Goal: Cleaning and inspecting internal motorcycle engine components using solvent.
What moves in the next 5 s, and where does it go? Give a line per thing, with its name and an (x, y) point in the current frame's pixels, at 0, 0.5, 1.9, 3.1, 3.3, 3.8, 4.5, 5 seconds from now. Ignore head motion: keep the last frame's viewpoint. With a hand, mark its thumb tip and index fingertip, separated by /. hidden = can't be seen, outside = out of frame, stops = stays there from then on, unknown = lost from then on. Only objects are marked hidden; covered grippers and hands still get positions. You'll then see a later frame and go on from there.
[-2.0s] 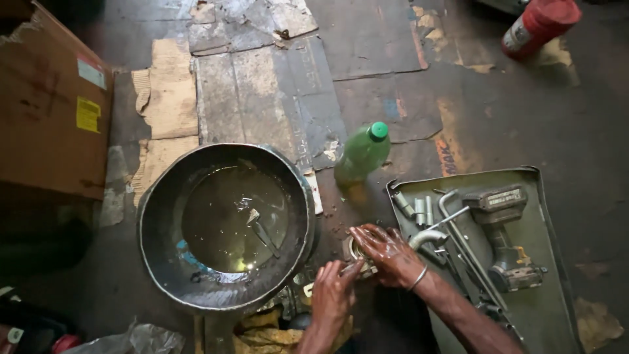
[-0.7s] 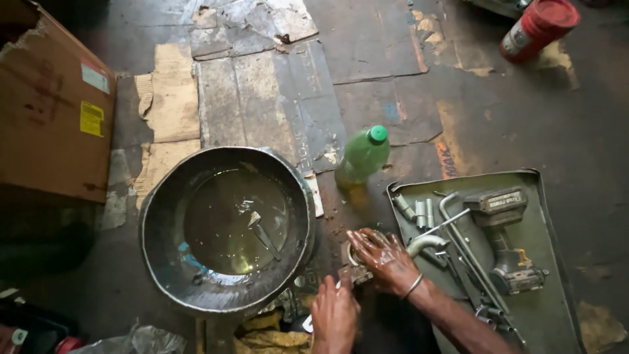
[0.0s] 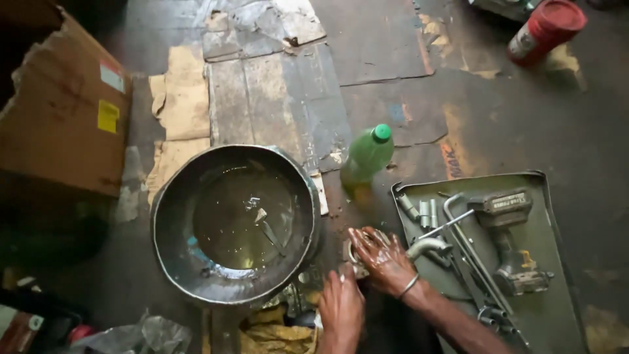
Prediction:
flat metal scraper blade: (326, 303) hidden hidden (343, 297) (344, 300) hidden hidden (347, 260)
left hand: (351, 286)/(347, 271) (348, 283)/(346, 283) (334, 281)/(330, 263) (343, 283)/(344, 274) (344, 289)/(333, 270) (334, 293)/(335, 275) (349, 276)/(349, 266) (356, 275)/(352, 256)
right hand: (366, 284)/(352, 231) (366, 274)/(350, 231) (388, 285)/(363, 232) (378, 285)/(395, 235) (389, 267)/(395, 244) (385, 272)/(385, 261) (391, 259)/(391, 259) (366, 288)/(393, 235)

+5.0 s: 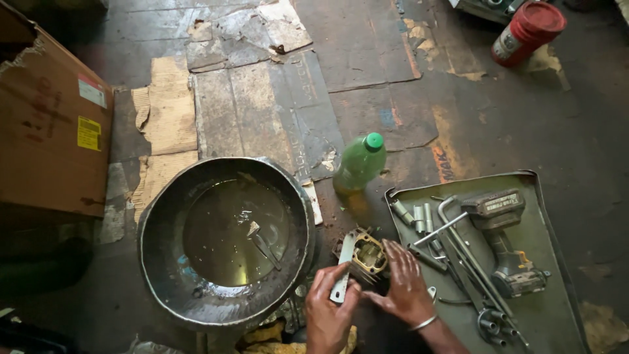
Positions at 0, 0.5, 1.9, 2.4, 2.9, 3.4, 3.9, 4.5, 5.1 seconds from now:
finned engine cylinder head: (366, 256) (373, 259) (360, 238) (357, 238) (358, 242) (360, 240) (360, 238) (358, 236) (354, 239)
left hand: (352, 283)/(347, 263) (340, 292)/(331, 256) (340, 300)/(350, 265) (342, 303)/(348, 270) (339, 301)/(348, 269) (339, 287)/(355, 257) (330, 298)/(337, 259) (345, 287)/(352, 257) (346, 280)/(358, 257)
right hand: (363, 294)/(389, 240) (383, 290)/(368, 231) (356, 277)/(370, 217) (354, 277)/(368, 218) (353, 277)/(369, 219) (353, 269)/(370, 217) (360, 264)/(365, 242) (363, 244)/(369, 220) (347, 227)/(346, 215)

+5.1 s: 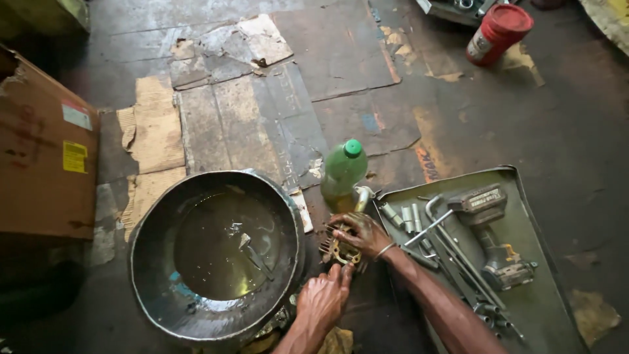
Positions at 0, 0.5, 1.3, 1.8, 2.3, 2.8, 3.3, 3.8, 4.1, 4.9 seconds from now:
finned engine cylinder head: (343, 246) (345, 245) (346, 248) (351, 244) (351, 250) (350, 246) (349, 243) (350, 235) (349, 239) (352, 242)
flat metal scraper blade: hidden hidden hidden (346, 266) (342, 277) hidden hidden hidden (315, 269) (316, 267)
left hand: (337, 287)/(348, 264) (348, 265)/(338, 266) (351, 266)/(340, 269) (349, 277)/(345, 260) (334, 291)/(340, 263) (342, 268)/(346, 253) (344, 270)/(350, 251) (343, 264)/(346, 250) (340, 268)/(347, 249) (342, 268)/(352, 248)
right hand: (336, 234)/(333, 222) (337, 232)/(337, 228) (337, 231)/(337, 227) (339, 219)/(334, 222) (342, 218)/(334, 222) (344, 219)/(337, 224) (343, 217)/(338, 225) (344, 215)/(337, 223) (343, 214)/(337, 225) (345, 220)/(338, 214)

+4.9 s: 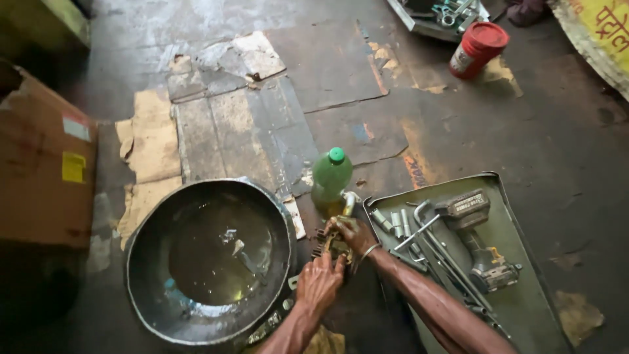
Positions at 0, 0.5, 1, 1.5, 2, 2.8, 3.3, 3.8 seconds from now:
finned engine cylinder head: (337, 248) (335, 253) (336, 257) (339, 253) (341, 258) (331, 271) (324, 275) (324, 275)
flat metal scraper blade: (307, 275) (307, 307) (302, 293) (301, 291) (302, 292) (295, 317) (289, 337) (289, 337)
stained yellow rag: (325, 342) (325, 342) (325, 342) (325, 342) (325, 342) (325, 342) (325, 342) (296, 331)
left hand: (332, 276)/(342, 256) (324, 287)/(311, 266) (321, 291)/(313, 271) (322, 287)/(314, 265) (324, 284)/(315, 261) (310, 341)/(310, 315) outside outside
right hand: (336, 229)/(328, 222) (334, 226)/(329, 232) (332, 228)/(331, 234) (331, 229)/(331, 234) (334, 227)/(327, 232) (347, 241)/(337, 227) (356, 232)/(348, 221) (286, 349)/(275, 328)

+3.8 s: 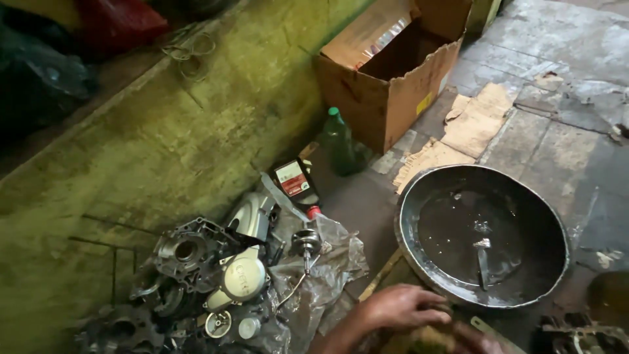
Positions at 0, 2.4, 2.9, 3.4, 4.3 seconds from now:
stained yellow rag: (428, 340) (431, 324) hidden hidden hidden
left hand: (440, 325)/(443, 304) outside unknown

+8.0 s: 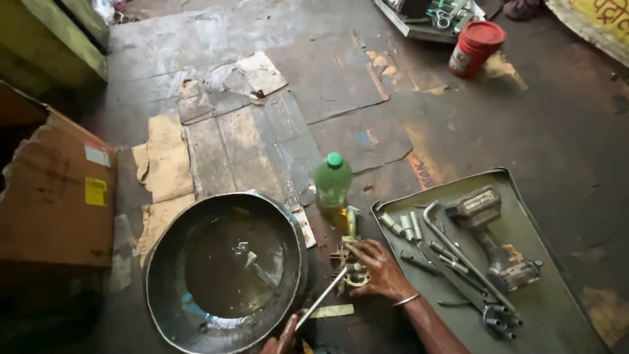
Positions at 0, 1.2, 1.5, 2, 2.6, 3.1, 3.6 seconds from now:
T-handle socket wrench: (320, 298) (314, 311) (313, 296) (316, 285) (322, 288) (329, 286) (328, 282)
left hand: (285, 340)/(293, 322) (286, 351)/(289, 331) (289, 342)/(291, 326) (283, 329)/(288, 310) (297, 334)/(298, 312) (296, 332)/(298, 313) (293, 328)/(301, 309)

